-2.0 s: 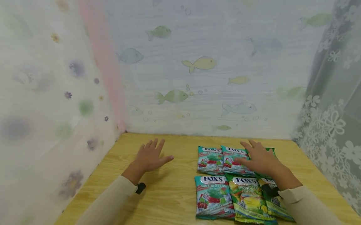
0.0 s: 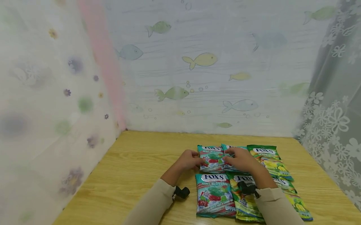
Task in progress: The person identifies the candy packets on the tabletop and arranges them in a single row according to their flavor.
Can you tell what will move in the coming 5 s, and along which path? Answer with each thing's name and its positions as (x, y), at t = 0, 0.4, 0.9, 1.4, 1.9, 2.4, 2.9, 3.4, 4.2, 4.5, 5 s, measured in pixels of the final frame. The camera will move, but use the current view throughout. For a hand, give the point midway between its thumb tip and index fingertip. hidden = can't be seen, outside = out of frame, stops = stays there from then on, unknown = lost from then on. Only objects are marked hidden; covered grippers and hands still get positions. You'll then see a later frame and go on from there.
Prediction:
teal Fox's Mint Blossom candy packet: (212, 159) (212, 158) (211, 156) (209, 153) (204, 151) (195, 151) (187, 151) (178, 151) (166, 152) (164, 152) (159, 152)
left hand: (201, 156) (204, 157) (201, 152) (197, 148) (193, 146) (185, 147) (176, 147) (166, 148) (155, 148) (152, 148) (146, 148)
right hand: (222, 155) (222, 156) (222, 154) (219, 151) (214, 151) (205, 151) (197, 150) (187, 150) (174, 153) (172, 152) (166, 148)

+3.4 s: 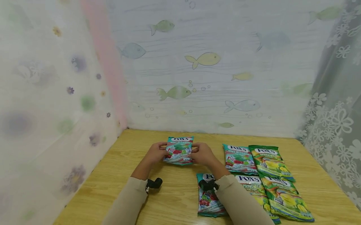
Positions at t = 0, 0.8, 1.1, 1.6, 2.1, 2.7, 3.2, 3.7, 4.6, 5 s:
teal Fox's Mint Blossom candy packet: (179, 151) (168, 151) (166, 151) (160, 151) (154, 150) (152, 150) stops
left hand: (168, 147) (156, 147) (154, 147) (148, 147) (142, 147) (139, 147) (139, 147) (139, 147) (143, 142) (152, 140)
right hand: (189, 150) (176, 152) (174, 151) (168, 147) (163, 145) (161, 149) (162, 151) (161, 151) (164, 153) (175, 149)

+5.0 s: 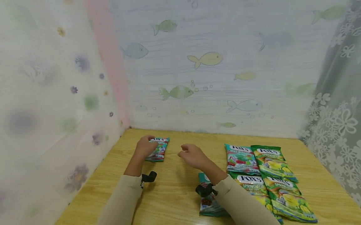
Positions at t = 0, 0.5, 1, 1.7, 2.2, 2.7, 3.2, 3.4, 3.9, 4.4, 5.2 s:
teal Fox's Mint Blossom candy packet: (241, 159) (241, 159) (241, 159) (241, 159) (241, 159) (241, 159) (241, 159) (241, 159) (238, 158) (234, 158) (234, 157)
left hand: (154, 139) (168, 141) (184, 145) (201, 148) (211, 151) (221, 155) (225, 157) (226, 158) (225, 159) (221, 158) (222, 159)
right hand: (177, 149) (195, 148) (214, 146) (229, 143) (235, 145) (241, 146) (242, 147) (242, 147) (240, 147) (241, 151) (241, 159)

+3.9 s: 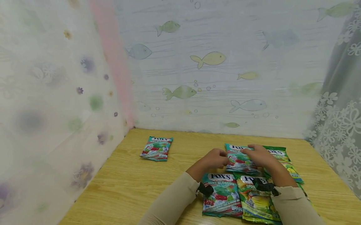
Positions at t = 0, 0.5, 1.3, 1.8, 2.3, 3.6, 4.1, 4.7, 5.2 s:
teal Fox's Mint Blossom candy packet: (242, 159) (238, 159) (237, 158) (234, 157) (230, 155) (214, 151) (207, 150) (197, 152) (191, 153)
left hand: (229, 159) (225, 158) (225, 159) (222, 156) (219, 154) (203, 150) (196, 150) (187, 151) (180, 152)
right hand: (243, 147) (245, 152) (245, 159) (244, 154) (239, 153) (223, 149) (216, 149) (205, 150) (199, 151)

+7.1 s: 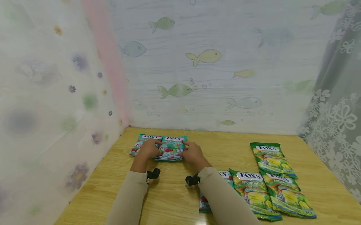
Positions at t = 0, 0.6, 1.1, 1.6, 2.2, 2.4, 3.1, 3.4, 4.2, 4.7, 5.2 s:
left hand: (161, 149) (161, 149) (160, 149) (160, 149) (162, 148) (165, 147) (182, 154) (191, 159) (202, 175) (203, 179) (202, 179)
right hand: (179, 147) (180, 147) (180, 147) (180, 147) (181, 147) (183, 147) (195, 153) (202, 158) (214, 179) (214, 182) (213, 182)

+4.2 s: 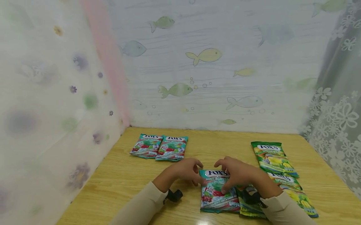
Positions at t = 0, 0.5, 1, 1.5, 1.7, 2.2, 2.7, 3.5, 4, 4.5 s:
teal Fox's Mint Blossom candy packet: (219, 191) (219, 191) (219, 190) (218, 190) (218, 190) (217, 189) (215, 188) (212, 184) (211, 182) (209, 178)
left hand: (203, 175) (204, 178) (203, 178) (202, 178) (202, 177) (201, 176) (198, 176) (197, 172) (194, 177) (193, 177)
right hand: (215, 178) (215, 182) (214, 181) (213, 181) (212, 181) (211, 180) (210, 179) (211, 171) (214, 171) (213, 168)

